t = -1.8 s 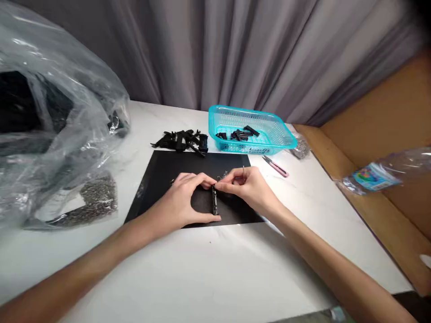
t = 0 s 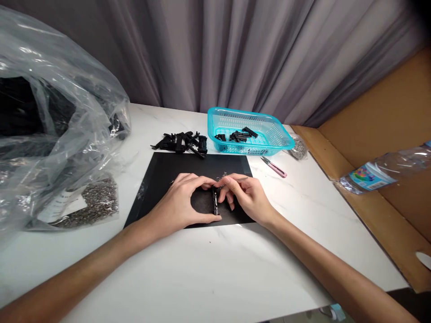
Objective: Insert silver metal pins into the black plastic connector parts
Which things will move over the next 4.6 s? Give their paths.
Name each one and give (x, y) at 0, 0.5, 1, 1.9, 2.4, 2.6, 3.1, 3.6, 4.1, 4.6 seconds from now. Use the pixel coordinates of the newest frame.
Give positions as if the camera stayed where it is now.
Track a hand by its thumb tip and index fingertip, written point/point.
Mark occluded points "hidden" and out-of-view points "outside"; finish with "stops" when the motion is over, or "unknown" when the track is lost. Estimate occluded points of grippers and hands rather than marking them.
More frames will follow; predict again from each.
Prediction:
black plastic connector: hidden hidden hidden hidden hidden (187, 153) (180, 159) (167, 162) (184, 161) (180, 168)
left hand: (221, 218)/(217, 188) (220, 219)/(217, 188) (219, 217)/(214, 187) (177, 167)/(183, 166) (179, 166)/(180, 163) (173, 161)/(174, 160) (181, 165)/(178, 155) (180, 159)/(171, 162) (185, 165)/(190, 146) (182, 156)/(190, 157)
right hand: (225, 178)/(216, 193) (222, 178)/(218, 196) (242, 172)/(235, 188) (200, 166)/(201, 167) (197, 157)/(197, 158) (196, 160)/(193, 152) (192, 165)/(191, 162) (184, 211)/(174, 192) (195, 211)/(184, 196) (197, 212)/(182, 200)

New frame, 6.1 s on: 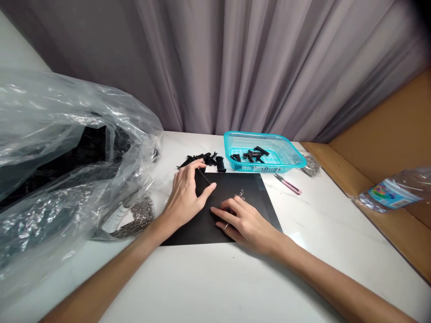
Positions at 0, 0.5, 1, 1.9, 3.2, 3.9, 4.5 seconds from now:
black plastic connector: (205, 178) (209, 181) (219, 193) (224, 200) (225, 200) (224, 198) (224, 196)
thin metal rod tool: hidden hidden (234, 211) hidden hidden hidden (243, 222)
left hand: (212, 183)/(206, 167) (218, 189)/(211, 169) (222, 207)/(224, 179) (222, 209)/(234, 185) (228, 211)/(230, 184) (226, 207)/(228, 183) (226, 205)/(226, 182)
right hand: (220, 224)/(212, 211) (225, 211)/(223, 216) (235, 206)/(234, 209) (240, 200)/(233, 204) (238, 200)/(242, 203) (236, 205)/(236, 192) (237, 211)/(229, 206)

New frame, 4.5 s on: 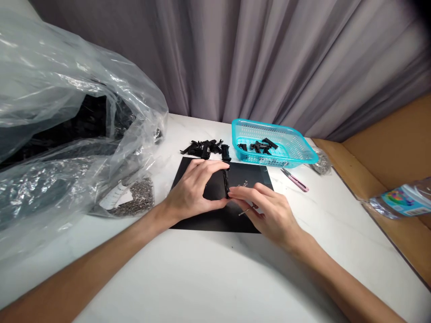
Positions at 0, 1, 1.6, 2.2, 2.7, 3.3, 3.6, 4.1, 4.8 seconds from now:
thin metal rod tool: (245, 212) (242, 214) (247, 211) (246, 216) (255, 216) (252, 219) (250, 223) hidden hidden
left hand: (228, 193)/(231, 169) (230, 195)/(237, 171) (229, 195)/(235, 169) (228, 194)/(230, 167) (227, 193)/(232, 166) (228, 194)/(236, 171) (227, 194)/(233, 170) (227, 194)/(234, 171) (227, 199)/(229, 180)
right hand: (240, 200)/(232, 194) (242, 201)/(231, 195) (240, 200)/(232, 189) (241, 200)/(233, 194) (245, 196)/(244, 182) (242, 201)/(240, 187) (244, 200)/(234, 192) (236, 198)/(233, 182) (235, 201)/(239, 182)

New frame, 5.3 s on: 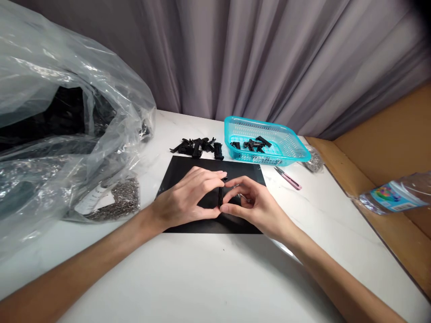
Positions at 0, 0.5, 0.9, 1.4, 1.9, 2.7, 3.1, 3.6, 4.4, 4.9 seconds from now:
black plastic connector: (221, 195) (221, 193) (218, 191) (219, 189) (218, 189) (219, 189) (217, 188) (217, 182) (215, 186) (215, 186)
thin metal rod tool: hidden hidden (235, 190) (228, 196) (228, 197) (229, 198) (253, 180) (257, 188) (251, 186) (248, 185)
left hand: (220, 205)/(227, 188) (224, 214)/(223, 170) (221, 212)/(223, 175) (223, 209)/(222, 181) (224, 207)/(222, 180) (222, 205)/(221, 178) (221, 203)/(219, 178) (220, 198)/(218, 170) (219, 200)/(217, 175) (219, 200)/(218, 175)
right hand: (220, 208)/(226, 191) (242, 180)/(235, 194) (240, 179)/(237, 191) (232, 192)/(230, 197) (230, 195)/(228, 200) (229, 197)/(226, 202) (258, 169)/(249, 178) (248, 191)/(243, 189) (246, 182)/(236, 176) (245, 183)/(244, 187)

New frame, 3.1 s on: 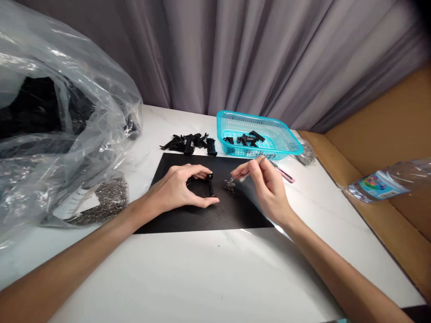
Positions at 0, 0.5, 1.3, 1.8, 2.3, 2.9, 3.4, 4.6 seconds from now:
black plastic connector: (211, 186) (210, 180) (208, 183) (208, 183) (209, 183) (218, 195) (218, 195) (223, 201)
thin metal rod tool: (246, 176) (251, 184) (245, 182) (242, 181) hidden hidden hidden (232, 191)
left hand: (215, 200)/(212, 175) (213, 196)/(210, 167) (213, 197)/(210, 172) (213, 197)/(210, 172) (213, 197)/(212, 172) (222, 212)/(220, 182) (222, 214)/(219, 184) (225, 218)/(223, 177)
right hand: (251, 164)/(242, 174) (242, 187)/(237, 185) (240, 178)/(230, 172) (239, 179)/(238, 183) (247, 171)/(248, 177) (238, 190)/(232, 189) (234, 190)/(233, 190) (231, 188)/(225, 191)

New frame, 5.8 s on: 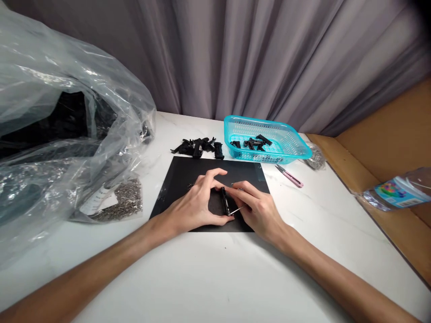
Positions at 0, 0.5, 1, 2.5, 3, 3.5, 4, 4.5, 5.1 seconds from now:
black plastic connector: (226, 202) (226, 200) (224, 200) (226, 201) (230, 186) (258, 139) hidden hidden hidden
thin metal rod tool: (235, 211) (243, 198) (251, 184) (262, 183) (235, 195) hidden hidden hidden hidden
left hand: (231, 219)/(227, 176) (229, 219)/(227, 180) (229, 220)/(227, 189) (230, 221)/(228, 190) (227, 211)/(230, 173) (196, 172)/(195, 154) (190, 169)/(202, 160) (185, 163)/(190, 155) (183, 161)/(185, 157)
right hand: (238, 196)/(223, 189) (236, 195)/(231, 181) (253, 176)/(243, 188) (265, 172)/(256, 189) (229, 193)/(234, 198) (257, 138)/(264, 145) (197, 199)/(193, 189) (196, 207)/(191, 190) (202, 203)/(191, 191)

